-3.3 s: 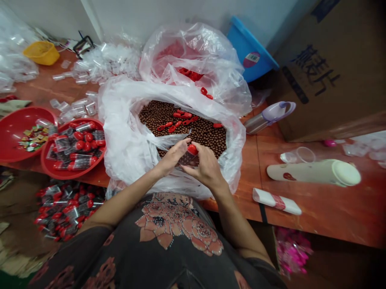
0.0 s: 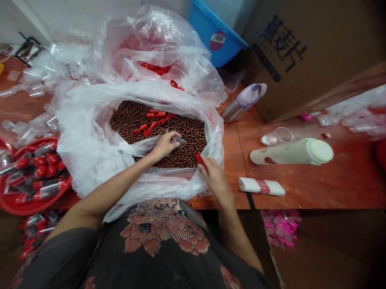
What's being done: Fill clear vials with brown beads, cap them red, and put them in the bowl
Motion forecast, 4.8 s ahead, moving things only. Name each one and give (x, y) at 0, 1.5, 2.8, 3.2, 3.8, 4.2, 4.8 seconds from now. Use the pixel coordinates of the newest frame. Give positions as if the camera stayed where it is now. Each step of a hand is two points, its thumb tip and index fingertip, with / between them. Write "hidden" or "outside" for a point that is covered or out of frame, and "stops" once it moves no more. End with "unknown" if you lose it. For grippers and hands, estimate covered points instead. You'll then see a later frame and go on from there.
clear plastic vial: (180, 142) (191, 136) (167, 146) (162, 149) (164, 156) (165, 160) (163, 160)
red cap: (200, 159) (203, 153) (170, 144) (153, 153) (161, 150) (169, 145) (153, 162)
left hand: (178, 145)/(181, 137) (196, 141)/(193, 136) (168, 155)/(168, 144) (164, 159)/(170, 145) (160, 163)/(168, 152) (161, 166)/(169, 154) (162, 167)/(166, 152)
right hand: (200, 164)/(197, 153) (203, 154)/(206, 146) (180, 143)/(179, 131) (172, 149)/(168, 138) (175, 146)/(175, 128) (183, 144)/(184, 125) (174, 157)/(165, 148)

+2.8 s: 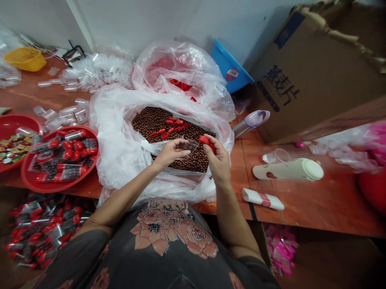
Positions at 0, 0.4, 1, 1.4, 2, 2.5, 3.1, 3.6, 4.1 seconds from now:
clear plastic vial: (191, 146) (187, 148) (188, 154) (187, 158) (186, 157) (183, 164) (181, 163) (175, 166) hidden
red cap: (205, 140) (196, 143) (201, 142) (204, 141) (192, 151) (184, 156) (182, 155) (175, 157) hidden
left hand: (192, 153)/(191, 145) (190, 155)/(193, 146) (185, 159)/(190, 152) (185, 162)/(190, 154) (186, 163)/(188, 152) (183, 145)/(189, 152) (178, 143)/(188, 147) (177, 149)/(183, 149) (35, 139)/(57, 144)
right hand: (204, 144)/(204, 135) (199, 147)/(197, 139) (203, 145)/(203, 131) (207, 146)/(211, 130) (197, 156)/(192, 146) (179, 172)/(185, 151) (175, 171)/(183, 148) (170, 174)/(175, 152) (172, 174)/(170, 159)

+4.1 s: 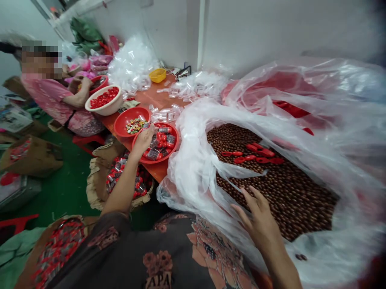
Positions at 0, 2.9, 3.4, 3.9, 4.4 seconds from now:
clear plastic vial: hidden hidden (278, 137) (269, 135) (284, 182)
right hand: (235, 204)/(239, 186) (270, 168)/(259, 160) (308, 143)/(296, 133) (309, 191)/(293, 180) (291, 215)/(283, 210)

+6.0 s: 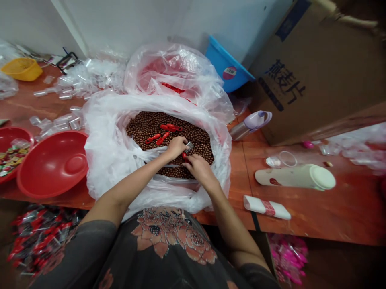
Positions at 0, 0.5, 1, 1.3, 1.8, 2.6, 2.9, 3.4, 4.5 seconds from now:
clear plastic vial: (188, 147) (194, 143) (189, 155) (182, 159) (179, 163) (176, 169) (169, 179) (162, 180) hidden
red cap: (185, 157) (201, 154) (193, 152) (172, 164) (151, 176) (159, 176) (152, 185) (140, 193) hidden
left hand: (188, 148)/(189, 144) (195, 145)/(195, 138) (188, 159)/(190, 154) (184, 164)/(188, 158) (182, 166)/(185, 158) (180, 170)/(182, 162) (164, 151)/(181, 166) (165, 160)/(171, 172) (1, 232)/(8, 230)
right hand: (185, 162)/(185, 159) (200, 163)/(199, 156) (198, 154)/(198, 147) (190, 158)/(190, 150) (187, 165)/(181, 154) (176, 175)/(184, 151) (169, 184)/(175, 158) (162, 184)/(164, 162) (151, 188)/(142, 180)

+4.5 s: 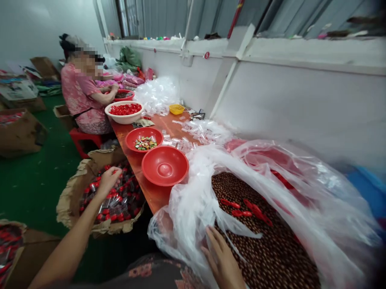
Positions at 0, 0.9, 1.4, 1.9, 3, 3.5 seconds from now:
handful of empty clear vials: hidden hidden hidden (214, 127) (219, 129) (236, 170)
left hand: (123, 171)/(122, 172) (141, 168)/(143, 160) (200, 118)/(194, 118) (204, 116)/(198, 115) (220, 121)/(219, 122) (238, 161)/(237, 161)
right hand: (206, 246)/(205, 228) (215, 244)/(222, 222) (247, 128)/(248, 127) (232, 124)/(235, 126) (223, 121)/(222, 123) (239, 168)/(243, 166)

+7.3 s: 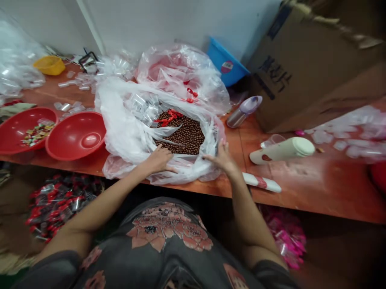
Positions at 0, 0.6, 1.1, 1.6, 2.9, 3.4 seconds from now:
white plastic bag of brown beads: (166, 135) (164, 130) (153, 128) (157, 129) (164, 137) (161, 138)
left hand: (176, 168)/(173, 155) (189, 169)/(188, 163) (182, 143)/(185, 149) (180, 156)/(184, 161) (173, 140)/(174, 137) (179, 139)/(179, 137)

